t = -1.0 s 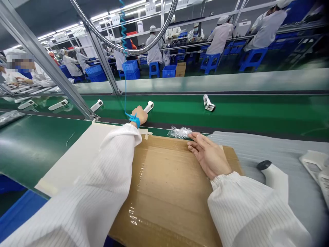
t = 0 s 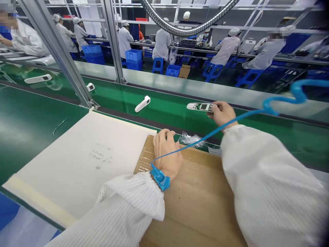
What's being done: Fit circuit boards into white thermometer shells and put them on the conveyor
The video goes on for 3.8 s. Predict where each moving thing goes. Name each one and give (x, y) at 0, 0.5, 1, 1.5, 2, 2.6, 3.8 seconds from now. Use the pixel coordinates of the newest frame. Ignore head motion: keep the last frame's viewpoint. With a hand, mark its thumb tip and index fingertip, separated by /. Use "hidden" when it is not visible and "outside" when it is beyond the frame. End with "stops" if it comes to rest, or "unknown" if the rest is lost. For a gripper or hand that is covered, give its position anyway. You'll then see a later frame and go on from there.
white thermometer: (200, 107) (227, 177) (175, 139) (183, 140) (219, 158) (220, 156) (256, 164)
white thermometer shell cover: outside outside outside outside outside outside (239, 159)
left hand: (176, 143)/(176, 135) (196, 155)/(198, 156) (174, 138)/(175, 143) (174, 129)/(176, 134) (188, 140)/(186, 139) (193, 141)/(188, 139) (204, 157)/(208, 146)
right hand: (211, 108)/(209, 107) (215, 144)/(210, 139) (198, 134)/(197, 142) (254, 136)/(255, 137) (320, 185)/(314, 183) outside (224, 147)/(209, 141)

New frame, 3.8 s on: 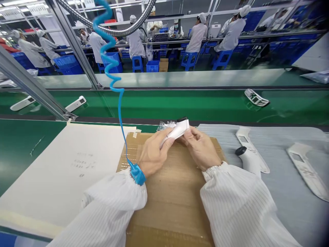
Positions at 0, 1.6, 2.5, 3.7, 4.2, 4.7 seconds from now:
white thermometer: (176, 131) hidden (85, 103) stops
white thermometer: (250, 161) (250, 161) (175, 156) (160, 132) (155, 128) (170, 134)
white thermometer shell cover: (252, 148) (252, 148) (252, 148) (248, 150) (242, 122) (164, 139)
right hand: (185, 126)/(178, 125) (195, 135)/(193, 137) (185, 153)/(182, 155) (233, 130)/(235, 131) (249, 107)/(249, 110) (174, 140)/(172, 130)

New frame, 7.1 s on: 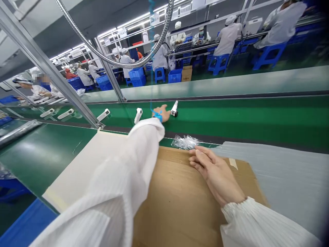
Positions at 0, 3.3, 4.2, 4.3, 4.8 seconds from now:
white thermometer: (175, 109) (170, 146) (188, 151) (188, 151) (199, 159)
white thermometer shell cover: hidden (256, 161) (186, 155) (187, 154) (197, 161)
left hand: (171, 113)/(166, 109) (184, 159)/(178, 155) (186, 161)/(187, 149) (186, 160)/(188, 148) (194, 168)/(185, 161)
right hand: (194, 148)/(195, 148) (232, 157)/(239, 146) (190, 154)/(195, 143) (192, 152)/(195, 144) (207, 145)/(197, 150)

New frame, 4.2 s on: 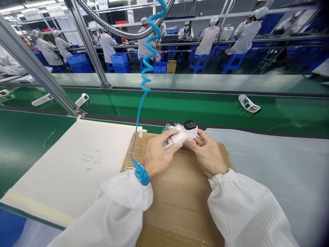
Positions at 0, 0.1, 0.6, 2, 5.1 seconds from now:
white thermometer: (181, 135) (183, 135) (190, 142) (143, 101) (105, 107)
white thermometer: (249, 104) (249, 104) (249, 104) (249, 104) (181, 171)
white thermometer shell cover: (182, 138) (183, 137) (190, 143) hidden hidden
left hand: (181, 144)/(181, 133) (181, 143)/(182, 132) (187, 150)/(177, 145) (138, 108)/(136, 105) (174, 175)/(172, 161)
right hand: (185, 137)/(187, 128) (188, 135)/(187, 129) (197, 129)/(190, 134) (147, 160)/(152, 172) (233, 192)/(227, 187)

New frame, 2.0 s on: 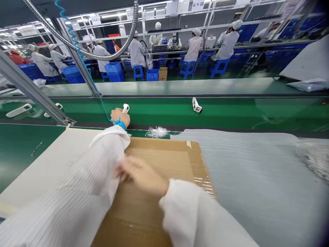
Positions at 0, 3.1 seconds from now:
white thermometer: (125, 109) (78, 118)
white thermometer: (196, 105) (154, 169)
left hand: (123, 115)/(122, 112) (149, 173)/(149, 160)
right hand: (117, 159)/(125, 170) (183, 179)/(180, 176)

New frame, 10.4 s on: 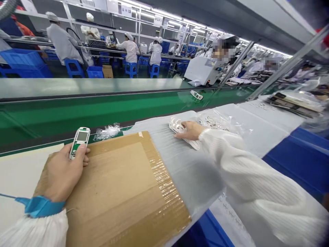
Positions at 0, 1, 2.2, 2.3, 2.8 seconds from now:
white thermometer: (79, 143) (84, 141) (114, 144) (120, 148) (101, 145)
white thermometer shell cover: (180, 129) hidden (115, 145) (120, 149) (101, 146)
bunch of white shell covers: (191, 141) hidden (160, 135) stops
left hand: (87, 147)/(87, 151) (92, 145)/(93, 140) (113, 152)/(113, 141) (121, 158)/(118, 149) (108, 147)/(99, 135)

